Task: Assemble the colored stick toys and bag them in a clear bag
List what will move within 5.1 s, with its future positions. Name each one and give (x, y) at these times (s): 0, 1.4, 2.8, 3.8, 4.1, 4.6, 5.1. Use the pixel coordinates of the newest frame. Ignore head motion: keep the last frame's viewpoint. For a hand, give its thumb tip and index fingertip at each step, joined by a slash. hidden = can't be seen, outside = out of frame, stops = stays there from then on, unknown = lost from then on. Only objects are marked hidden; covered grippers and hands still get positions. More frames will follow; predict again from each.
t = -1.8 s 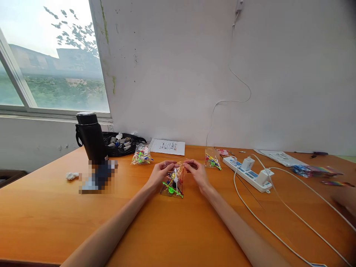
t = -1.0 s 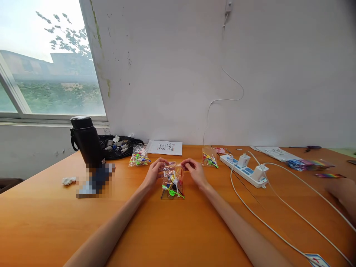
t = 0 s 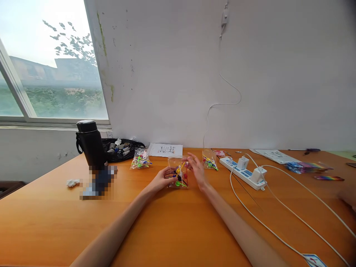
clear bag of colored stick toys: (178, 174) hidden (197, 158) stops
clear plastic bag: (141, 159) (141, 159) (142, 157) (152, 155) (160, 165) (170, 171) (172, 169)
blue stick toy: hidden hidden hidden (145, 159) (153, 167) (163, 178) (165, 173)
left hand: (178, 178)/(178, 170) (168, 168)/(167, 166) (147, 166)/(150, 160) (142, 158)/(143, 156) (153, 162)/(152, 163) (165, 177)/(167, 163) (167, 169)/(169, 158)

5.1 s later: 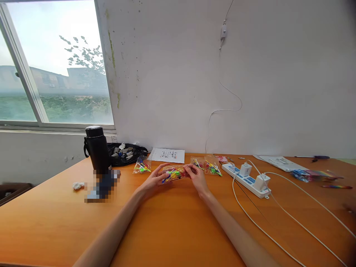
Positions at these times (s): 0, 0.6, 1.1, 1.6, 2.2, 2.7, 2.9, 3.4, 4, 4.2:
clear plastic bag: (173, 174) (175, 175) (175, 172) (173, 176) (174, 179) (172, 183) (173, 182) (170, 180) (163, 169) (166, 171)
green stick toy: hidden hidden hidden hidden (175, 180) (172, 185) (174, 185) (174, 181) (187, 177) (176, 191)
red stick toy: hidden hidden hidden hidden hidden hidden hidden hidden (193, 175) (184, 191)
blue stick toy: (166, 178) (166, 176) (166, 174) (166, 178) (165, 181) (164, 181) (163, 181) (163, 181) (154, 172) (157, 174)
left hand: (168, 174)/(170, 163) (170, 187)/(173, 166) (168, 177)/(171, 165) (166, 188)/(172, 170) (168, 183)/(171, 167) (169, 187)/(172, 171) (168, 184)/(171, 170) (167, 175)/(169, 167) (154, 163)/(156, 158) (156, 165)/(159, 160)
right hand: (185, 166)/(184, 169) (190, 170)/(186, 169) (187, 174)/(185, 163) (190, 177)/(186, 166) (185, 184)/(180, 175) (183, 193)/(177, 184) (181, 191)/(177, 184) (183, 179)/(181, 177) (193, 173)/(191, 175) (185, 185)/(183, 184)

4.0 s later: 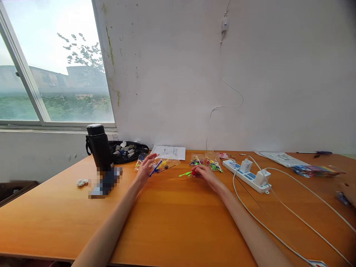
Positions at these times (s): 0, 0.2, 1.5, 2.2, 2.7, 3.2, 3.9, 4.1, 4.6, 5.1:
clear plastic bag: (164, 166) (167, 168) (169, 178) (169, 173) (162, 164) (165, 165) (171, 171) (175, 170) (176, 168) (176, 167)
green stick toy: (188, 174) (177, 187) hidden (177, 187) stops
red stick toy: (194, 171) (186, 187) hidden (186, 189) stops
blue stick toy: (155, 168) (158, 171) (170, 180) (178, 175) (187, 165) (180, 183) stops
black stick toy: hidden hidden hidden (180, 177) (193, 168) (196, 196) stops
yellow stick toy: (164, 164) (167, 167) hidden hidden hidden (184, 185) (188, 184) stops
left hand: (155, 160)/(157, 155) (158, 162)/(160, 157) (169, 171)/(174, 166) (165, 167)/(169, 163) (151, 160)/(153, 153) (153, 161)/(157, 154) (163, 169)/(169, 160) (164, 171)/(168, 159) (162, 175)/(166, 157) (162, 176)/(167, 156)
right hand: (194, 169)/(193, 171) (187, 181)/(184, 180) (178, 178)/(176, 178) (181, 174)/(180, 174) (192, 166)/(192, 165) (186, 178)/(185, 179) (183, 172)/(180, 167) (186, 170)/(183, 163) (188, 170)/(187, 160) (189, 170)/(188, 159)

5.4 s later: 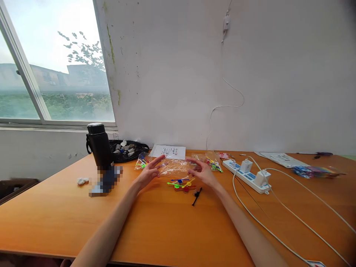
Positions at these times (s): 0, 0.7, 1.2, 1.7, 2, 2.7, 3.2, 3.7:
clear plastic bag: (174, 168) (142, 174) (139, 174) stops
green stick toy: (176, 185) (176, 185) (176, 185) (176, 185) (171, 193) stops
blue stick toy: (180, 182) (180, 182) (180, 182) (176, 183) (176, 186) (190, 169) (178, 173) (180, 176)
white stick toy: hidden (185, 179) (179, 182) (172, 185) (168, 187) (178, 192) stops
left hand: (160, 172)/(165, 155) (130, 166)/(130, 162) (169, 169)/(173, 167) (173, 172)/(178, 173) (172, 170)/(178, 173) (181, 185)/(186, 181) (179, 177)/(181, 177) (179, 176)/(180, 178)
right hand: (188, 170)/(186, 160) (188, 172)/(185, 171) (184, 176)/(182, 178) (177, 184)/(175, 184) (176, 185)/(175, 186) (190, 169)/(190, 169) (181, 174)/(177, 172) (180, 176)/(178, 176)

